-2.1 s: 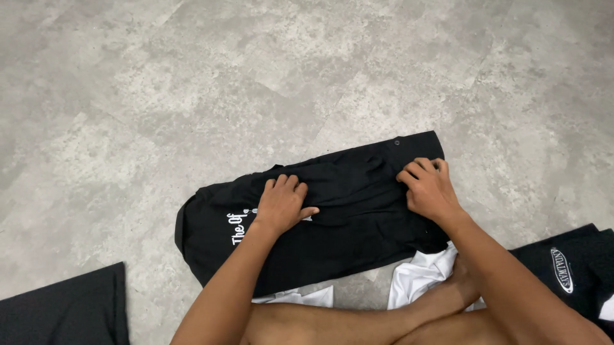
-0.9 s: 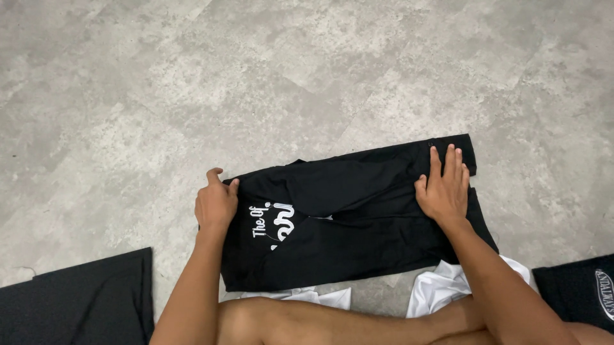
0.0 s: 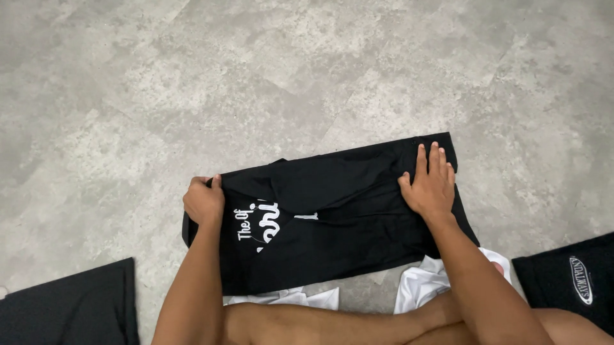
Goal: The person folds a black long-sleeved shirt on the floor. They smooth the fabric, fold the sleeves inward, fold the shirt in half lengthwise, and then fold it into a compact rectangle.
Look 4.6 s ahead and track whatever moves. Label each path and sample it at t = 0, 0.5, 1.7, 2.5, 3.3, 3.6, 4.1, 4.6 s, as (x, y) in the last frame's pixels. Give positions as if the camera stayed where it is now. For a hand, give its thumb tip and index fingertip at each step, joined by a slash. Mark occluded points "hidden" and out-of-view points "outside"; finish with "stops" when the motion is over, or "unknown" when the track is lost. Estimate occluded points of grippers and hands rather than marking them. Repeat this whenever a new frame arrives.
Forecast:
left hand: (217, 177)/(210, 184) (276, 179)/(263, 166) (295, 186)/(277, 160) (337, 219)/(336, 177) (238, 199)/(234, 177) (259, 200)/(261, 188) (257, 194)/(257, 190) (299, 207)/(283, 164)
right hand: (406, 176)/(421, 148) (406, 174)/(420, 149) (432, 152)/(437, 153) (379, 167)/(384, 140) (370, 174)/(376, 144) (373, 176)/(377, 149) (323, 199)/(323, 201) (326, 204)/(328, 170)

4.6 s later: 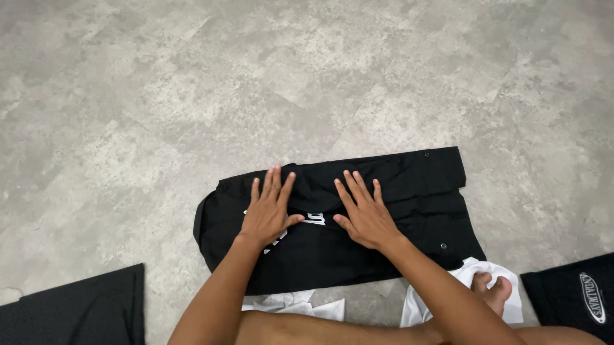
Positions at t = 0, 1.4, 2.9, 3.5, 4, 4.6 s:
black button shirt with white lettering: (331, 222) (332, 219) (337, 214) (341, 210) (337, 225) (312, 225)
left hand: (307, 216)/(292, 174) (296, 201)/(291, 177) (449, 163)/(432, 144) (426, 163)/(442, 147) (364, 162)/(382, 166) (359, 172)/(342, 158)
right hand: (333, 215)/(336, 181) (411, 201)/(419, 181) (446, 234)/(482, 201) (458, 238)/(492, 207) (424, 246)/(431, 190) (367, 264)/(359, 220)

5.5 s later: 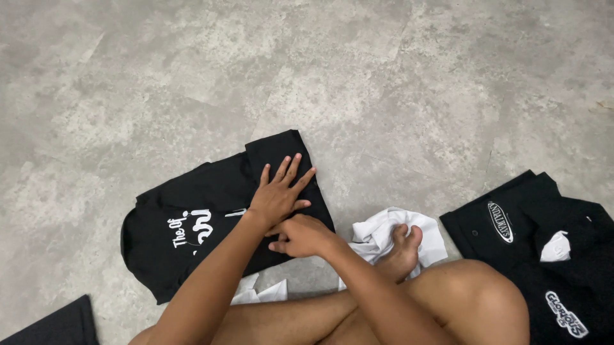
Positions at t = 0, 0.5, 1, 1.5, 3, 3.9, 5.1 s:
black button shirt with white lettering: (230, 216) (229, 218) (228, 217) (228, 219) (248, 207) stops
left hand: (312, 201)/(314, 169) (308, 201)/(313, 186) (292, 180)/(290, 154) (298, 185)/(278, 149) (316, 142)/(325, 135) (231, 162)/(229, 154) (224, 177)/(224, 175)
right hand: (270, 246)/(274, 242) (312, 188)/(312, 171) (310, 189)/(317, 180) (314, 184)/(320, 183) (335, 192)/(346, 186) (289, 229)/(281, 212) (271, 248)/(265, 236)

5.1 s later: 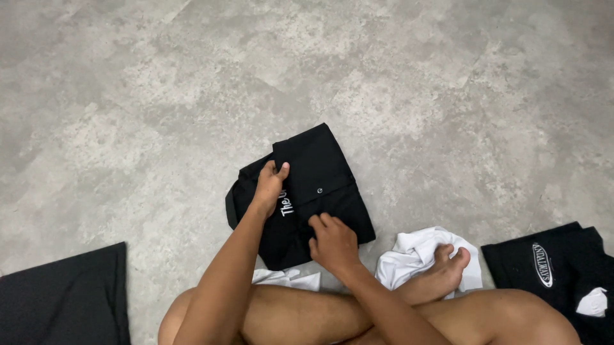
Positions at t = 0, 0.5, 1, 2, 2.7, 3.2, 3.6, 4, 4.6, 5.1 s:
black button shirt with white lettering: (305, 196) (315, 191) (317, 192) (325, 187) (325, 189) (330, 186) (327, 186) (324, 184) (317, 190) (318, 188)
left hand: (288, 162)/(284, 160) (291, 158)/(294, 156) (287, 166)/(277, 173) (282, 158)/(269, 152) (284, 161)/(277, 166) (282, 153)/(275, 147) (280, 151)/(271, 151) (310, 154)/(291, 136) (328, 188)/(329, 155) (334, 261)/(335, 227)
right hand: (315, 240)/(312, 227) (308, 234)/(304, 234) (309, 239)/(303, 228) (311, 236)/(310, 227) (310, 246)/(295, 242) (315, 239)/(300, 241) (318, 248)/(302, 242) (296, 251)/(300, 241) (340, 210)/(344, 177) (352, 246)/(338, 215)

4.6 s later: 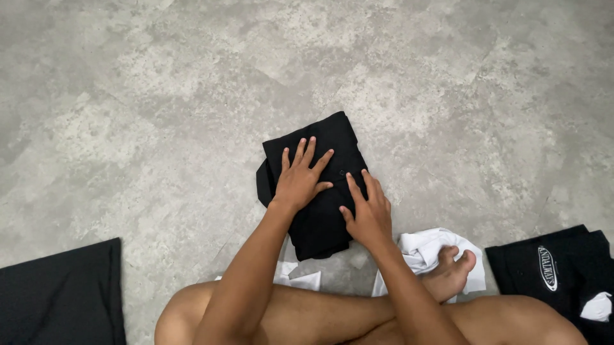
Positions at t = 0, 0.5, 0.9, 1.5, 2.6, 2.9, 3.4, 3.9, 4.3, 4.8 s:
left hand: (331, 185)/(332, 151) (336, 260)/(338, 224) (327, 241)/(332, 234) (316, 237)/(329, 230) (324, 235)/(333, 232) (330, 248)/(330, 236) (318, 243)/(306, 210) (339, 201)/(315, 168) (360, 196)/(360, 160) (379, 163)/(361, 132)
right hand: (343, 208)/(348, 174) (354, 245)/(341, 213) (358, 232)/(357, 231) (350, 235)/(346, 227) (352, 239)/(349, 236) (347, 247)/(346, 241) (322, 236)/(330, 203) (327, 229)/(333, 204) (324, 228)/(332, 207) (326, 227)/(332, 201)

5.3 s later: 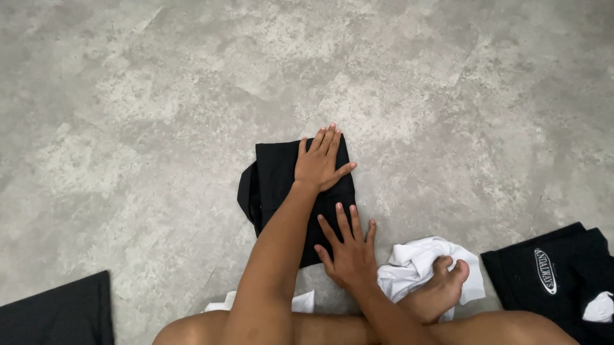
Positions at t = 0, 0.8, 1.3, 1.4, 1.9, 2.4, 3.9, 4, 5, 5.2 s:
black button shirt with white lettering: (300, 201) (289, 213) (280, 217) (279, 217) (280, 215) (309, 194) (330, 199) (330, 199) (296, 196) (294, 198)
left hand: (355, 163)/(338, 130) (329, 187)/(337, 165) (315, 189)/(338, 175) (316, 187)/(336, 176) (311, 190)/(321, 173) (335, 163)/(339, 138) (335, 208)/(322, 181) (334, 207)/(323, 181) (251, 170)/(292, 166) (251, 162)/(270, 173)
right hand: (317, 246)/(320, 216) (335, 231)/(341, 211) (318, 244)/(337, 224) (311, 248)/(335, 224) (316, 239)/(325, 231) (348, 220)/(353, 208) (362, 191)/(368, 179) (366, 191)/(370, 179) (337, 225)/(315, 225) (331, 227)/(313, 231)

